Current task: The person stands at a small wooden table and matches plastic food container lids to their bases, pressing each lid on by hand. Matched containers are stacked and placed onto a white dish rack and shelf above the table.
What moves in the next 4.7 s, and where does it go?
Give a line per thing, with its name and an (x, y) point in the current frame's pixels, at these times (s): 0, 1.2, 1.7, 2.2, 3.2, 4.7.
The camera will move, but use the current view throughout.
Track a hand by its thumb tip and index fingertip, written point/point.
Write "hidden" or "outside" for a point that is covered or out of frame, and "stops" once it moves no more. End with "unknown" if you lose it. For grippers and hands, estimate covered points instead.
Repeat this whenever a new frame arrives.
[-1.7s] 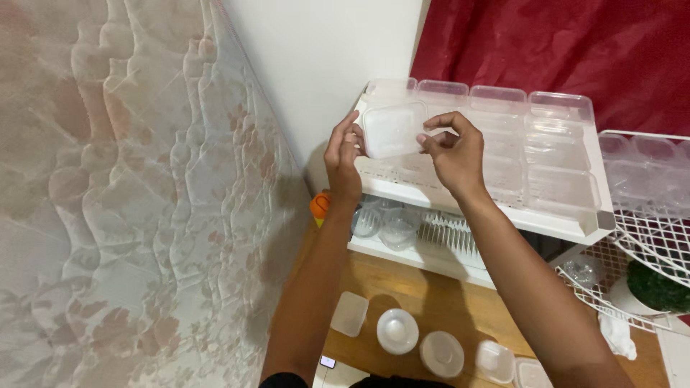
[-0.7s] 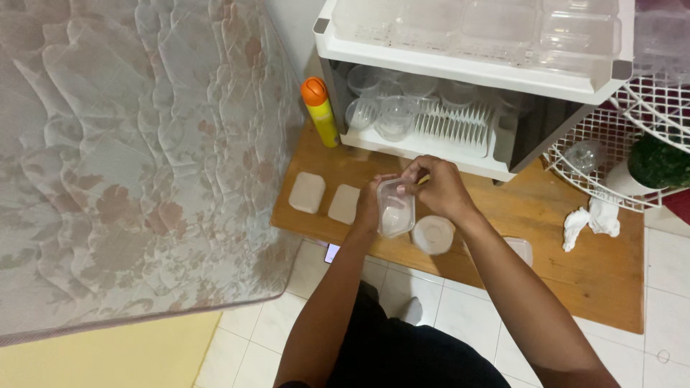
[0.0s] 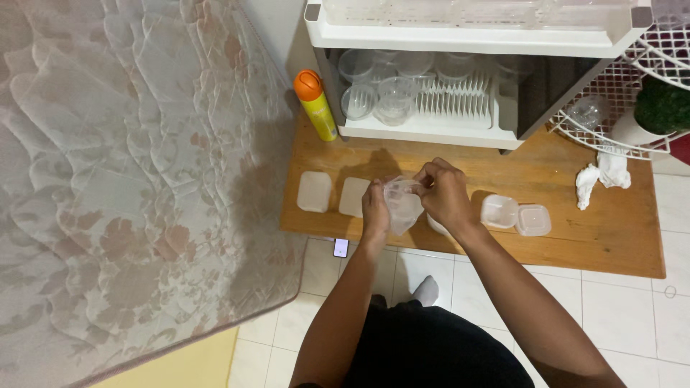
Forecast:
clear rectangular container base: (400, 206) (399, 208) (403, 199) (406, 183) (411, 202) (312, 191)
clear rectangular lid: (403, 204) (403, 206) (407, 196) (412, 180) (415, 200) (372, 200)
left hand: (376, 180)/(396, 177) (385, 184)/(409, 184) (389, 177)/(411, 175) (380, 164)/(410, 151) (401, 170)/(417, 178) (326, 206)/(298, 194)
right hand: (412, 188)/(418, 181) (411, 199)/(420, 182) (419, 186)/(432, 177) (429, 180)/(442, 173) (419, 187)/(427, 174) (391, 196)/(383, 179)

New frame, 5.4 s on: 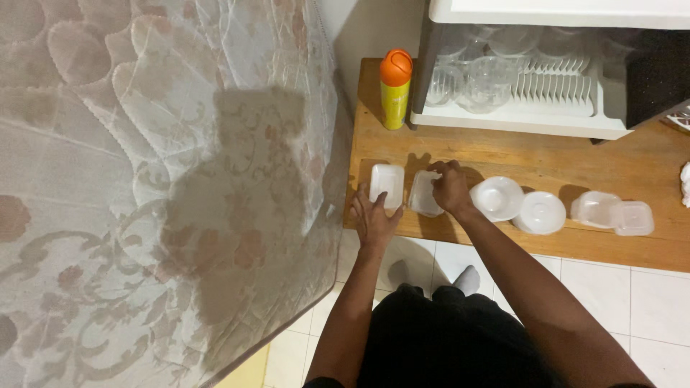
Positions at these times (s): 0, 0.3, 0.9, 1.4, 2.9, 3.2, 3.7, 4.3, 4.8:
left hand: (402, 209)/(384, 194) (396, 213)/(383, 196) (397, 214)/(383, 197) (399, 215)/(386, 199) (637, 177)/(643, 170) outside outside outside outside
right hand: (434, 183)/(429, 169) (415, 215)/(416, 176) (424, 219)/(425, 180) (431, 218)/(427, 189) outside outside outside outside outside

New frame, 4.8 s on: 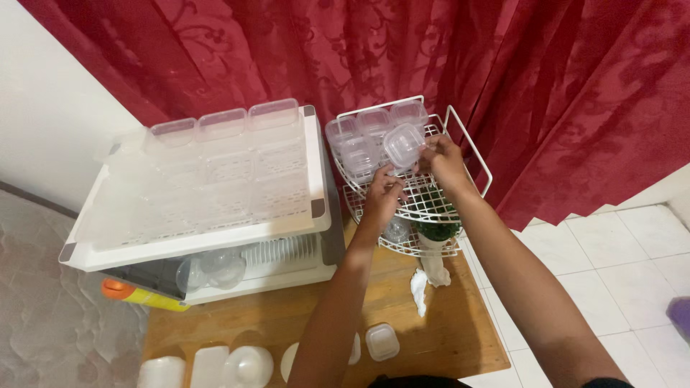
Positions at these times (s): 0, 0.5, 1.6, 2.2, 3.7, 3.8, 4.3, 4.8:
small clear square container base: (403, 149) (396, 227) (349, 347) (337, 349) (333, 380) (336, 375) (334, 372) (334, 352)
small clear square lid: (404, 143) (398, 224) (350, 344) (339, 347) (334, 378) (338, 372) (340, 370) (352, 366)
left hand: (400, 185)/(392, 165) (360, 213)/(397, 212) (333, 324)/(350, 322) (316, 345)/(334, 322) (321, 349)/(343, 340) (326, 347)/(343, 340) (319, 343)/(333, 335) (323, 348)/(332, 332)
right hand: (424, 150)/(421, 144) (406, 206)/(396, 205) (348, 347)/(348, 326) (351, 351)/(361, 337) (339, 375)/(340, 350) (339, 378)/(341, 357) (339, 366)/(347, 353) (362, 354)/(363, 336)

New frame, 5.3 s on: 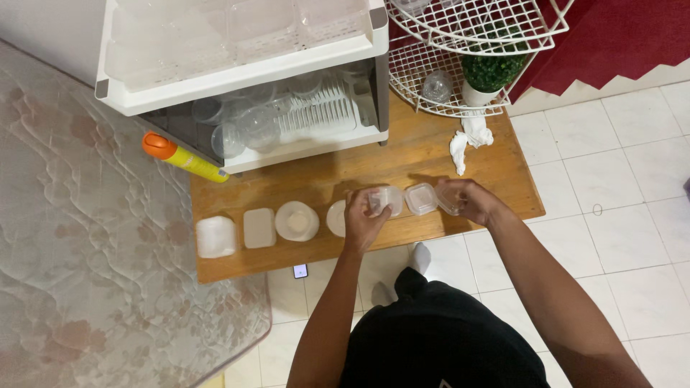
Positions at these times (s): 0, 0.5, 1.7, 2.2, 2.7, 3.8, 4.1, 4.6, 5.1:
small clear square lid: (447, 196) (423, 202) (420, 199) (420, 202) (423, 205) (432, 205) stops
left hand: (391, 207)/(375, 191) (397, 220)/(382, 215) (393, 218)/(384, 214) (395, 217)/(385, 218) (388, 230)/(383, 220) (426, 135)/(421, 124) (448, 80)/(420, 49) (441, 9)/outside (461, 13)/outside
right hand: (448, 187)/(443, 188) (431, 213)/(444, 191) (427, 217)/(411, 183) (427, 219)/(413, 185) (426, 224)/(422, 190) (486, 135)/(504, 106) (483, 72)/(497, 40) outside outside

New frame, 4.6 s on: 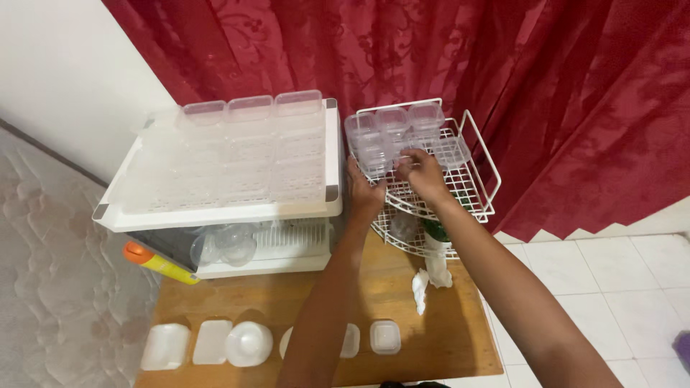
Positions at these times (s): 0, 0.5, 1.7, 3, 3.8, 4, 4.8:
small clear square container base: (375, 158) (385, 154) (373, 331) (366, 343) (359, 349) (359, 349) (363, 341)
small clear square lid: (374, 152) (386, 149) (376, 329) (369, 341) (360, 347) (362, 347) (366, 340)
left hand: (385, 180)/(350, 158) (395, 190)/(370, 156) (350, 320)/(368, 316) (339, 329)/(363, 328) (334, 338)/(356, 334) (333, 338)/(356, 333) (342, 334)/(352, 323)
right hand: (398, 167)/(401, 154) (402, 158)/(399, 152) (372, 345)/(371, 325) (362, 360)/(364, 339) (355, 367)/(359, 342) (357, 365)/(362, 342) (365, 358)/(375, 341)

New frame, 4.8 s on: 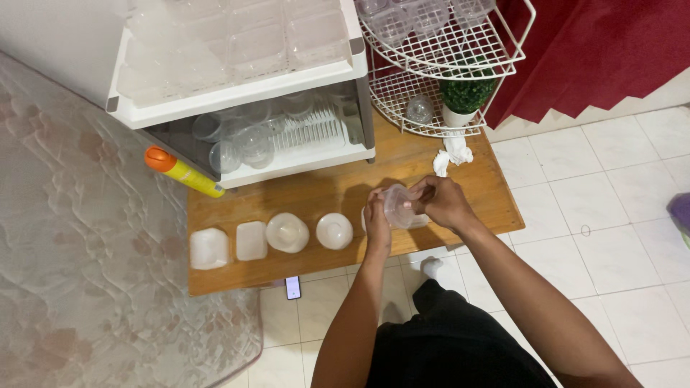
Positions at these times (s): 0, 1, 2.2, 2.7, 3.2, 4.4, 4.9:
small clear square container base: (397, 208) (402, 228) (373, 213) (372, 214) (380, 212) stops
small clear square lid: (400, 205) (405, 225) (440, 209) (417, 210) (417, 208) (415, 205) (405, 206)
left hand: (379, 196)/(387, 189) (386, 207)/(397, 212) (368, 212)/(365, 201) (374, 221)/(355, 198) (376, 228)/(374, 213) (386, 232)/(381, 220) (373, 246)/(365, 219)
right hand: (407, 206)/(414, 193) (410, 217)/(404, 206) (434, 215)/(446, 196) (419, 211)/(431, 205) (419, 221)/(420, 189) (414, 224)/(416, 198) (401, 215)/(399, 194)

